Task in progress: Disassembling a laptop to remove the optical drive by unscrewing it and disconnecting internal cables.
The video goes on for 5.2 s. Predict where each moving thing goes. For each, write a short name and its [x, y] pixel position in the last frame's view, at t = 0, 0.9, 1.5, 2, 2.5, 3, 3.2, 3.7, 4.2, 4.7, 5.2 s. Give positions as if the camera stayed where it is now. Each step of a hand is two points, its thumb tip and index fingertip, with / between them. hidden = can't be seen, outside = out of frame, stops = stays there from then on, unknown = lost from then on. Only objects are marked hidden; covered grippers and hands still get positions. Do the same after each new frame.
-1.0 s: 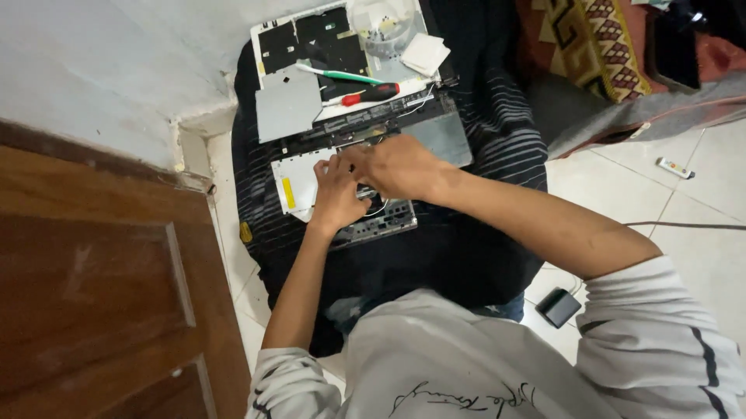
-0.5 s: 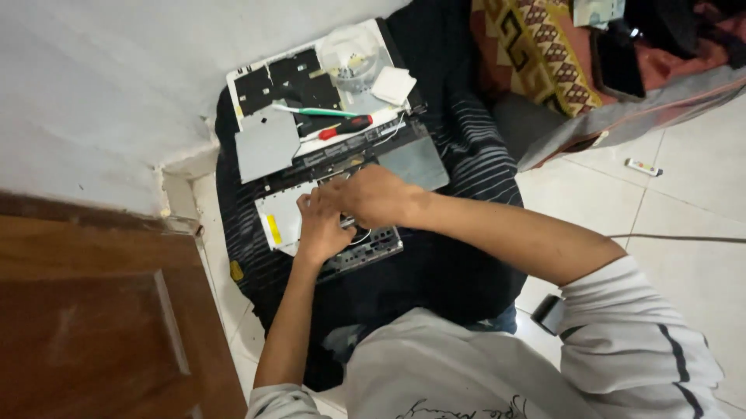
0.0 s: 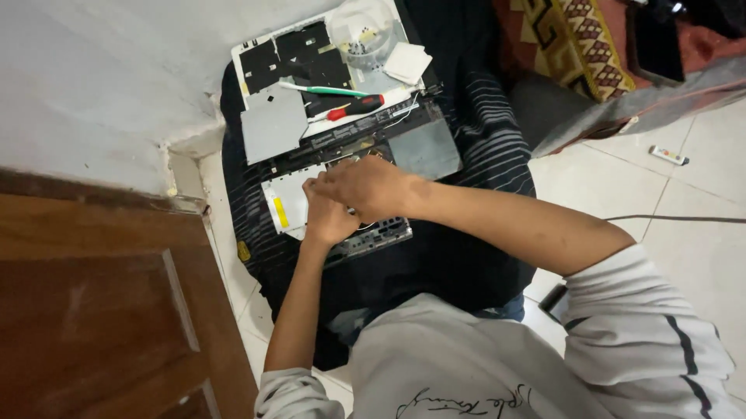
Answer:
black and white screwdriver: hidden hidden hidden hidden hidden [366, 180] [401, 163] [469, 158] [448, 156] stops
optical drive with yellow label: [303, 198] [303, 198] [303, 198] [303, 198] [303, 198] [303, 198] [316, 196] [327, 182] [324, 172] [328, 178] [331, 180]
left hand: [363, 206]/[361, 194] [359, 211]/[357, 199] [358, 213]/[356, 196] [360, 215]/[355, 199] [359, 213]/[353, 193] [356, 216]/[358, 190] [356, 215]/[359, 187] [365, 212]/[360, 196] [367, 190]/[360, 180] [396, 210]/[372, 173] [409, 201]/[383, 159]
right hand: [353, 202]/[313, 188] [350, 198]/[347, 182] [352, 191]/[337, 182] [342, 197]/[336, 182] [335, 190]/[328, 177] [347, 189]/[357, 165] [390, 165]/[401, 152] [470, 153]/[486, 153] [446, 160]/[464, 155] stops

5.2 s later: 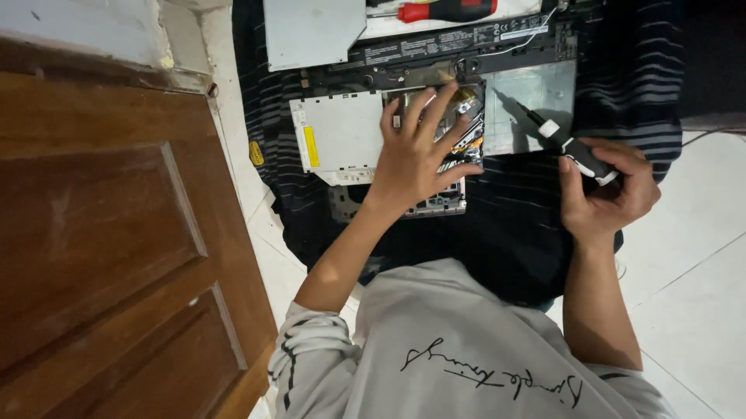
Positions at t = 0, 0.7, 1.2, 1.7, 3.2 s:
black and white screwdriver: [574, 150] [616, 160] [611, 172] [588, 183] [583, 174]
left hand: [484, 172]/[471, 111] [484, 193]/[480, 185] [505, 123]/[499, 102] [441, 153]/[433, 144] [471, 173]/[464, 151]
right hand: [565, 152]/[598, 155] [606, 167]/[635, 175] [603, 173]/[632, 181] [604, 186]/[619, 191] [589, 178]/[616, 182]

